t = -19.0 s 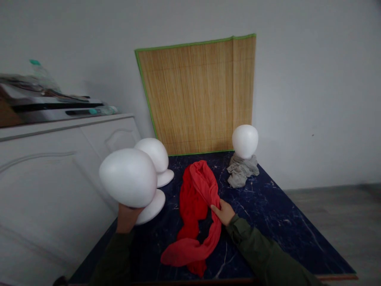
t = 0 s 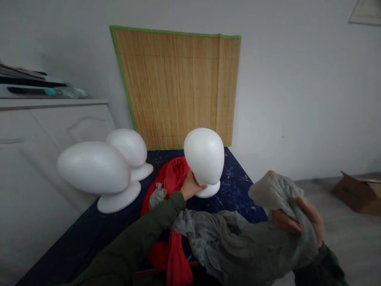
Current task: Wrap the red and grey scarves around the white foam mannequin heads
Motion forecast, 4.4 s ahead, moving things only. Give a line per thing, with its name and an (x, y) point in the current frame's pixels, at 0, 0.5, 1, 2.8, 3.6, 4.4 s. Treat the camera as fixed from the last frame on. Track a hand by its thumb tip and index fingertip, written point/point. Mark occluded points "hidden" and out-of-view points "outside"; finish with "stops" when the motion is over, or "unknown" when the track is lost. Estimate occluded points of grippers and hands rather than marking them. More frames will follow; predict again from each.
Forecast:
grey scarf: (250, 238) (242, 234) (223, 232) (233, 223) (207, 86) (222, 143)
left hand: (207, 186)/(197, 168) (206, 190)/(198, 170) (198, 192)/(196, 186) unknown
right hand: (292, 196)/(279, 207) (274, 214)/(273, 249) (241, 207)/(224, 216) (251, 124)/(238, 132) (262, 192)/(244, 179) (264, 151)/(262, 153)

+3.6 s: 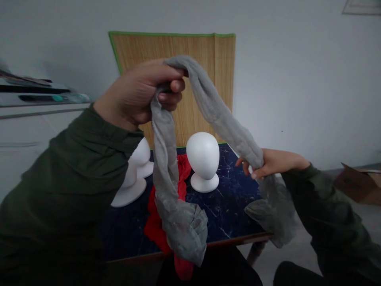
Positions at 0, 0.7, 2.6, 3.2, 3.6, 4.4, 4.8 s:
grey scarf: (199, 87) (217, 137) hidden (182, 175) (213, 192) (204, 194) (204, 194)
left hand: (187, 74)/(182, 77) (180, 141)/(183, 141) unknown
right hand: (254, 179)/(239, 169) (255, 143)/(253, 144) unknown

